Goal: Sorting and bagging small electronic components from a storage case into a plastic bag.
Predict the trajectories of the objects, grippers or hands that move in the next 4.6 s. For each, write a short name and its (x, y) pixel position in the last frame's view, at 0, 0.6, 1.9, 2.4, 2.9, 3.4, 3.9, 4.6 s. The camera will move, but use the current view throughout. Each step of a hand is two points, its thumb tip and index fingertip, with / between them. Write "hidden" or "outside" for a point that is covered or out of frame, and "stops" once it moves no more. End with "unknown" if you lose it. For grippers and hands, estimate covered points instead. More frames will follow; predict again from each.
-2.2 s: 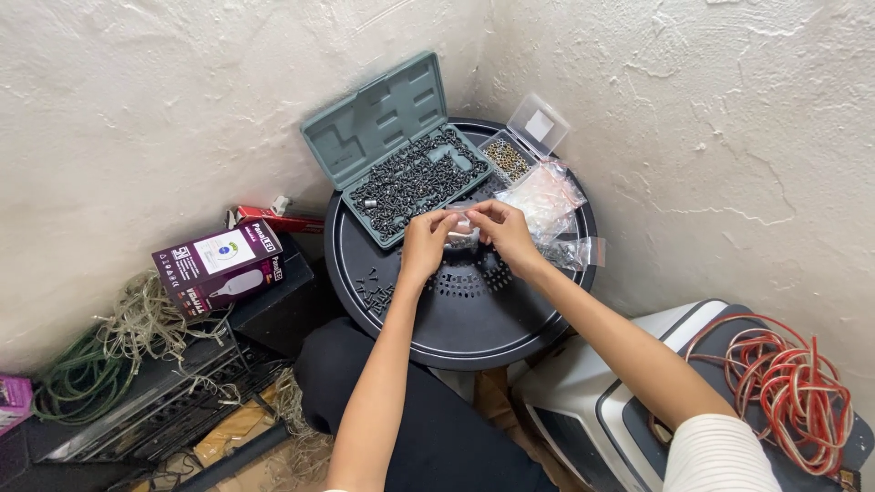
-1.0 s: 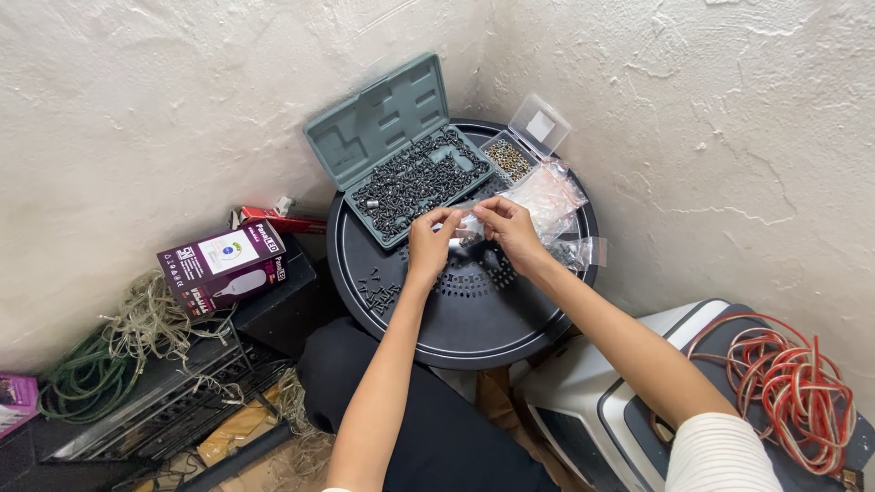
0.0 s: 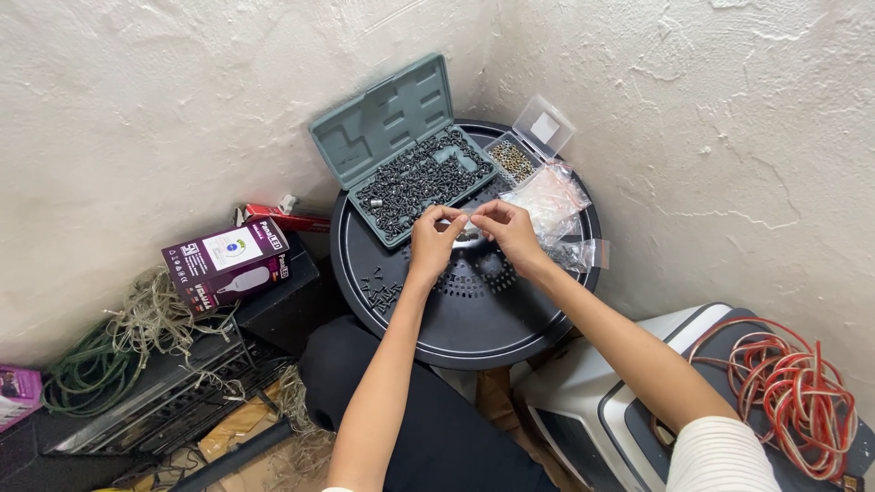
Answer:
small clear plastic bag of components: (468, 230) (469, 234) (504, 236) (546, 274) (548, 283) stops
left hand: (466, 218)/(464, 214) (466, 221)/(464, 219) (497, 235)/(494, 230) (528, 274)/(526, 257) (533, 276)/(535, 255) (534, 279)/(537, 263) (506, 262)/(508, 252) (381, 261)/(381, 257)
right hand: (470, 216)/(473, 213) (468, 221)/(470, 217) (511, 227)/(517, 224) (558, 277)/(566, 282) (561, 263)/(578, 272) (555, 261)/(569, 271) (527, 259)/(542, 269) (402, 317)/(395, 273)

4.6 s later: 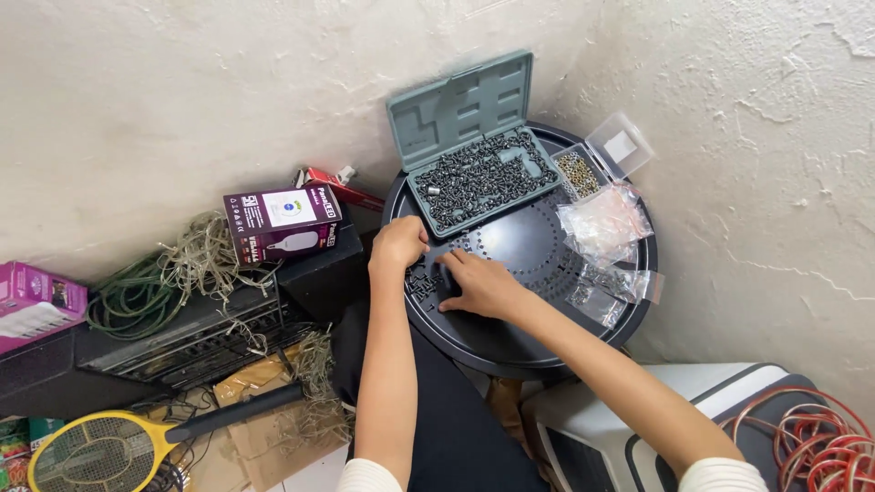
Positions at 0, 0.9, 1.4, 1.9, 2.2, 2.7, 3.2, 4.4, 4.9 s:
pinch of small black components: hidden (424, 260) (434, 255) (519, 233) (533, 230) (528, 228) (529, 228) (526, 235) (526, 235)
left hand: (427, 249)/(427, 245) (420, 244)/(426, 248) (429, 245)/(430, 251) (508, 241)/(511, 230) (520, 244)/(525, 220) (518, 231)/(516, 226) (521, 234)/(518, 229) (501, 248)/(498, 245) (427, 240)/(427, 255)
right hand: (441, 309)/(442, 264) (429, 266)/(426, 257) (440, 259)/(434, 248) (522, 233)/(520, 224) (536, 231)/(535, 222) (534, 234)/(532, 218) (528, 236)/(532, 219) (535, 233)/(528, 223) (441, 290)/(447, 262)

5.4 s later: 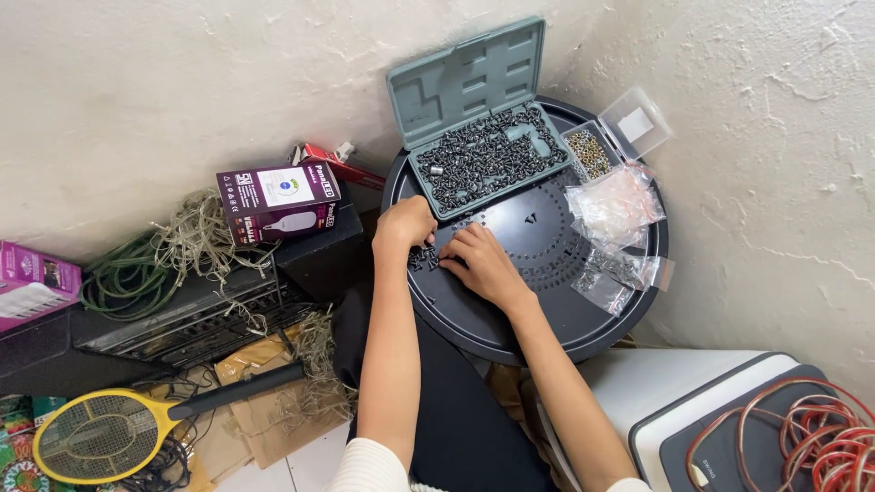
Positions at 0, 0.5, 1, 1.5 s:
right hand: (439, 264)/(447, 260) (446, 257)/(454, 256) (454, 247)/(461, 248) (455, 245)/(461, 245)

